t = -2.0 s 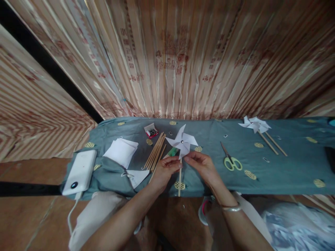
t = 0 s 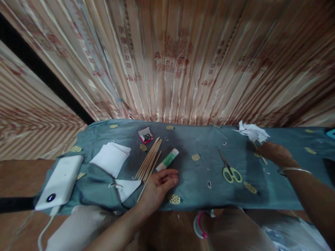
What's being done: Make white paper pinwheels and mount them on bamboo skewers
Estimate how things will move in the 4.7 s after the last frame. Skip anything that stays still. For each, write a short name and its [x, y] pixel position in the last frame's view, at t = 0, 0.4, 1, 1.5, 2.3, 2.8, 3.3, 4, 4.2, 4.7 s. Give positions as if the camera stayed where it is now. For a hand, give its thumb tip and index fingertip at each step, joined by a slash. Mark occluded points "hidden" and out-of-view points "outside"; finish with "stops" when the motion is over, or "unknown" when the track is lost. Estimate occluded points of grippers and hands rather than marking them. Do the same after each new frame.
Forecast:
white paper square: hidden hidden hidden hidden [115, 157] [115, 157] [114, 158] [114, 157] [112, 157] [107, 158]
left hand: [180, 180]/[178, 174] [182, 183]/[178, 182] outside outside [119, 162]/[117, 154] [116, 160]/[119, 158] [112, 158]/[114, 159] [114, 157]/[116, 159] [115, 158]/[116, 160] [109, 155]/[108, 153]
right hand: [254, 148]/[261, 150] [218, 147]/[219, 149] [180, 160]/[178, 152] [180, 160]/[178, 152] [180, 160]/[178, 153] [180, 160]/[179, 153] [180, 160]/[179, 153] [181, 160]/[178, 153] stops

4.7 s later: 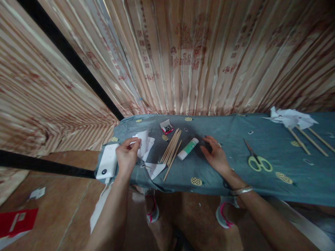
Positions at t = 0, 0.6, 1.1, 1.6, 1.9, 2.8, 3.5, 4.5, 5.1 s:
white paper square: [139, 143] [209, 168] [213, 169] [216, 168] [212, 167] [209, 166] stops
left hand: [141, 140]/[139, 139] [200, 161]/[195, 164] [210, 183]/[214, 172] [216, 179]/[218, 178] [211, 179]/[211, 180] [214, 192]/[220, 178] [210, 189]/[216, 175] stops
right hand: [201, 146]/[201, 140] [215, 162]/[211, 156] [218, 165]/[220, 155] [224, 185]/[220, 180] [219, 173]/[216, 174] [214, 164]/[214, 166] [213, 161]/[214, 165] stops

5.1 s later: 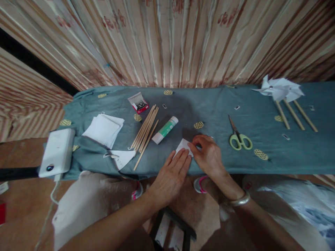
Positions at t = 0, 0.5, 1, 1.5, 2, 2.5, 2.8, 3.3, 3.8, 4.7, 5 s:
white paper square: [184, 148] [188, 148] [187, 151] [186, 151] [190, 144] [188, 151] [189, 157] [190, 157] [184, 156] [182, 151] [183, 151]
left hand: [185, 174]/[192, 158] [184, 172]/[191, 158] [168, 175]/[174, 164] [168, 174]/[172, 165] [173, 165]/[179, 148] [177, 164]/[186, 151] [177, 163]/[182, 159] [182, 167]/[185, 165] [179, 171]/[181, 170] [182, 175]/[191, 162] [180, 175]/[189, 161]
right hand: [191, 143]/[192, 149] [193, 152]/[194, 142] [208, 150]/[206, 143] [196, 151]/[195, 144] [199, 149]/[199, 150] [188, 164]/[185, 162] [204, 157]/[191, 153] [203, 166]/[196, 157] [193, 160]/[192, 159] [189, 151]/[188, 153] [189, 150]/[189, 151]

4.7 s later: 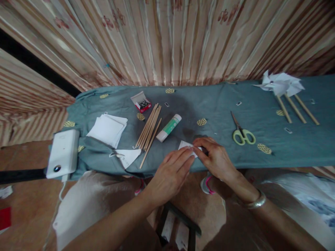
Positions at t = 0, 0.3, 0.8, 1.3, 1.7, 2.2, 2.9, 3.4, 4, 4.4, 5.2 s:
white paper square: [187, 148] [187, 147] [187, 148] [187, 148] [187, 148] [189, 149] [188, 151] [188, 151] [192, 141] [183, 143] [164, 122]
left hand: [188, 170]/[196, 158] [186, 171]/[194, 158] [187, 172]/[193, 157] [187, 172]/[192, 156] [187, 173]/[192, 156] [184, 171]/[191, 156] [169, 175]/[180, 163] [163, 176]/[175, 166] [163, 178]/[174, 164] [170, 146]/[181, 158] [159, 127]/[157, 127]
right hand: [194, 147]/[193, 149] [193, 147]/[193, 148] [193, 146]/[192, 148] [193, 145]/[192, 148] [193, 145]/[192, 148] [192, 148]/[191, 146] [207, 150]/[205, 142] [216, 145]/[207, 141] [209, 144]/[206, 145] [205, 148]/[202, 148] [235, 132]/[239, 132]

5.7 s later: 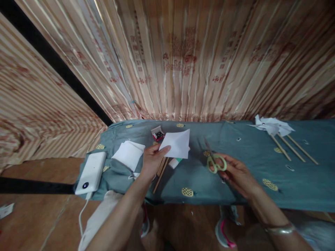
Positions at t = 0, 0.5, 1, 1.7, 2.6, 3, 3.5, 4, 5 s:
white paper square: [175, 144] [171, 140] [176, 145] [179, 147] [179, 147] [181, 149] [183, 150] stops
green-handled scissors: [214, 158] [201, 174] [200, 177] stops
left hand: [172, 147]/[169, 147] [168, 143]/[167, 143] [173, 148]/[172, 149] [175, 150]/[174, 149] [175, 150]/[174, 149] [178, 153]/[176, 150] [178, 154]/[177, 153] stops
right hand: [217, 160]/[212, 158] [208, 177]/[192, 174] [203, 188]/[192, 177] [200, 186]/[192, 177] stops

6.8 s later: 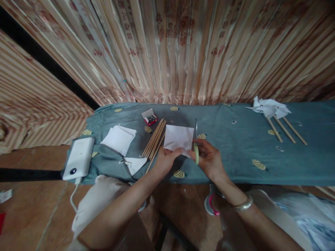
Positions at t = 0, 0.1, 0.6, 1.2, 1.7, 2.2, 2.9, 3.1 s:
white paper square: [178, 139] [179, 140] [168, 132] [167, 132] [168, 133] stops
green-handled scissors: [196, 145] [197, 146] [193, 155] [186, 164] stops
right hand: [186, 153]/[191, 143] [185, 153]/[191, 144] [184, 163]/[185, 152] [183, 173]/[179, 167] stops

